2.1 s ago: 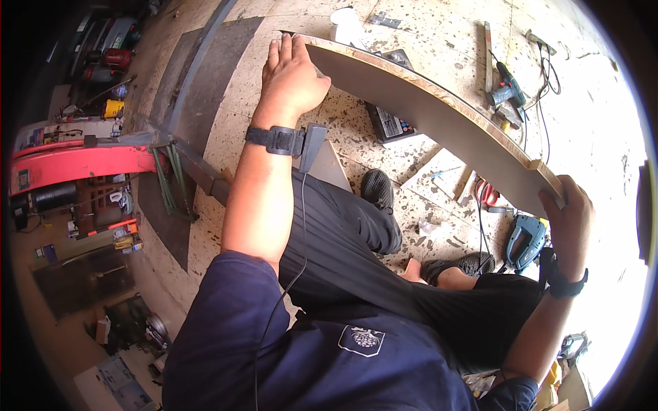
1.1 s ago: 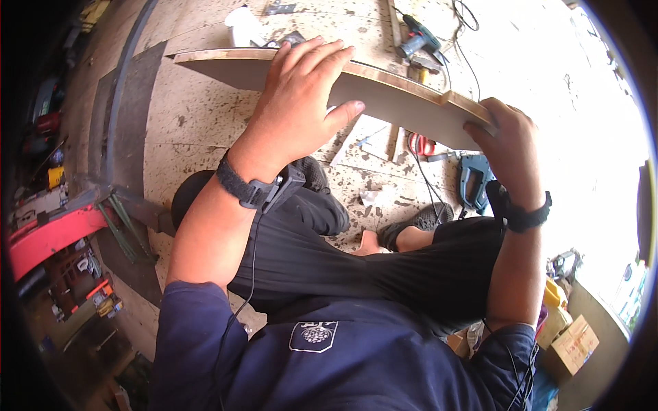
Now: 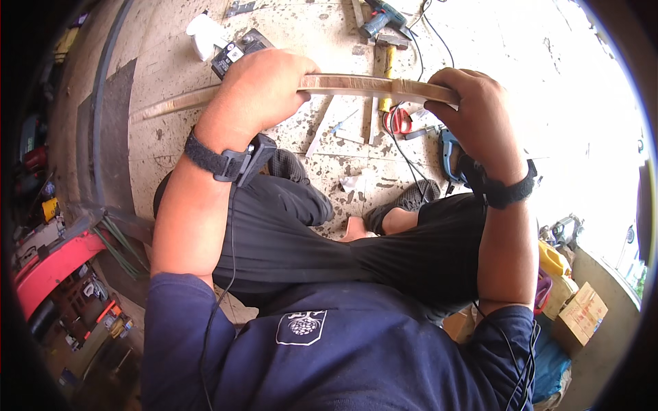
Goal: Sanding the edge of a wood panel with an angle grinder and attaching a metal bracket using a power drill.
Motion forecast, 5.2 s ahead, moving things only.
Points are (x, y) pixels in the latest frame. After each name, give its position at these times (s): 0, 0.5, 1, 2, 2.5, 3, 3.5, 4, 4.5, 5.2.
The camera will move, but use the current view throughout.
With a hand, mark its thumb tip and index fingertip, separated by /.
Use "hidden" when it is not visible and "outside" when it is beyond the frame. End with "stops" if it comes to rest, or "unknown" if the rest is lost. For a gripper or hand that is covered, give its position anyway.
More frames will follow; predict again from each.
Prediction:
grey wood panel with dark metal strip: (317, 84) (285, 55) (269, 77) (226, 79) (273, 10) (370, 78) (409, 78) (407, 40) (400, 38) (395, 30)
left hand: (308, 87)/(311, 72) (267, 75)/(278, 53) (278, 114)/(287, 83) (288, 71)/(286, 65) (132, 45)/(160, 35) (224, 85)/(243, 19) (222, 41)/(249, 12) outside outside outside
right hand: (433, 103)/(436, 87) (386, 62)/(377, 49) (377, 90)/(357, 74) (372, 69)/(372, 48) (424, 116)/(421, 106) (438, 136)/(433, 102) (501, 112)/(492, 82) (527, 51)/(504, 31) (520, 39)/(499, 24) (511, 57)/(497, 40)

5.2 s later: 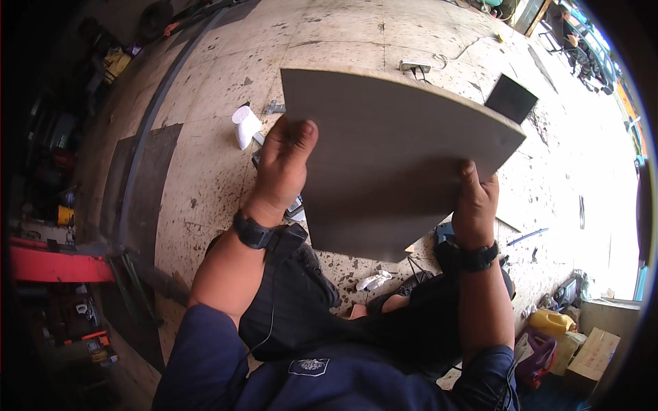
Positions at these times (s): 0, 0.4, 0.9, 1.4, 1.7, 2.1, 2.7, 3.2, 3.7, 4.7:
grey wood panel with dark metal strip: (386, 159) (398, 171) (396, 185) (397, 186) (402, 189) (396, 181) (327, 167) (296, 171) (295, 172) (309, 177)
left hand: (310, 127)/(318, 120) (320, 146)/(336, 131) (297, 136)/(329, 156) (294, 138)/(327, 138) (296, 148)/(319, 147) (310, 131)/(321, 122) (299, 111)/(278, 83) (199, 105)/(203, 99) (196, 223)/(198, 206) (276, 215)/(274, 197)
right hand: (465, 161)/(460, 148) (471, 193)/(468, 168) (466, 203)/(467, 181) (453, 201)/(459, 175) (458, 208)/(459, 177) (459, 190)/(460, 168) (355, 199)/(360, 150) (376, 213)/(384, 206) (338, 173)/(323, 164) (395, 174)/(406, 177)

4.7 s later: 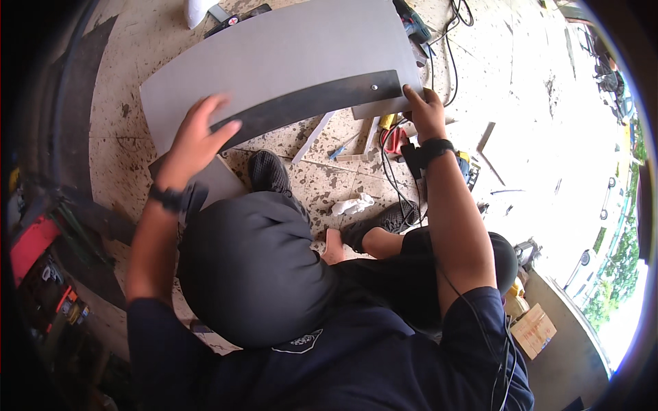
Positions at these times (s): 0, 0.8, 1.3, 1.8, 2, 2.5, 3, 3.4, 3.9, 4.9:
grey wood panel with dark metal strip: (288, 67) (320, 67) (298, 66) (269, 72) (269, 72) (252, 78) (256, 76) (266, 69) (258, 69) (250, 79)
teal and black cordless drill: (413, 25) (423, 27) (440, 36) (476, 108) (408, 102) (315, 101) (316, 94) (415, 29) (306, 76) (351, 100)
left hand: (236, 125)/(234, 99) (307, 108)/(313, 57) (303, 105)/(309, 56) (237, 107)/(229, 68) (217, 151)/(199, 120) (245, 137)/(231, 110) (250, 132)/(233, 107) (260, 124)/(245, 99) (265, 122)/(255, 95) (260, 122)/(257, 91)
right hand: (408, 86)/(416, 91) (388, 33)/(382, 28) (463, 33)/(456, 38) (505, 125)/(491, 112) (453, 113)/(440, 101) (355, 108)/(354, 93) (337, 94)/(337, 114) (407, 97)/(391, 44) (320, 96)/(333, 81) (360, 123)/(364, 118)

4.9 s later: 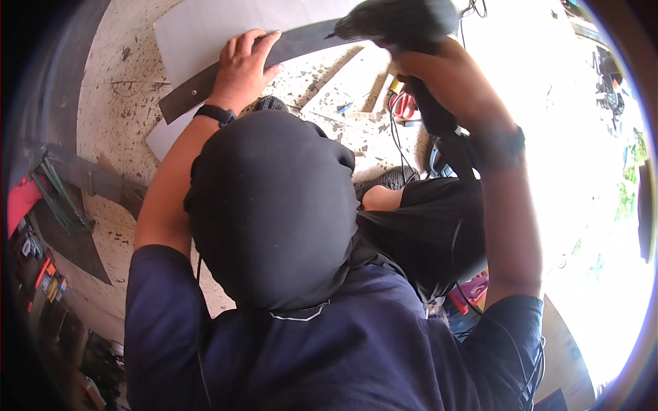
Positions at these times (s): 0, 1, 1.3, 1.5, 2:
grey wood panel with dark metal strip: (272, 23) (306, 8) (315, 5) (331, 3) hidden
teal and black cordless drill: (411, 31) (537, 136) (526, 132) (521, 110) (635, 263)
right hand: (401, 62)/(400, 62) (537, 154)/(512, 133) (527, 144)/(498, 129) (522, 118)/(498, 109) (628, 285)/(621, 263)

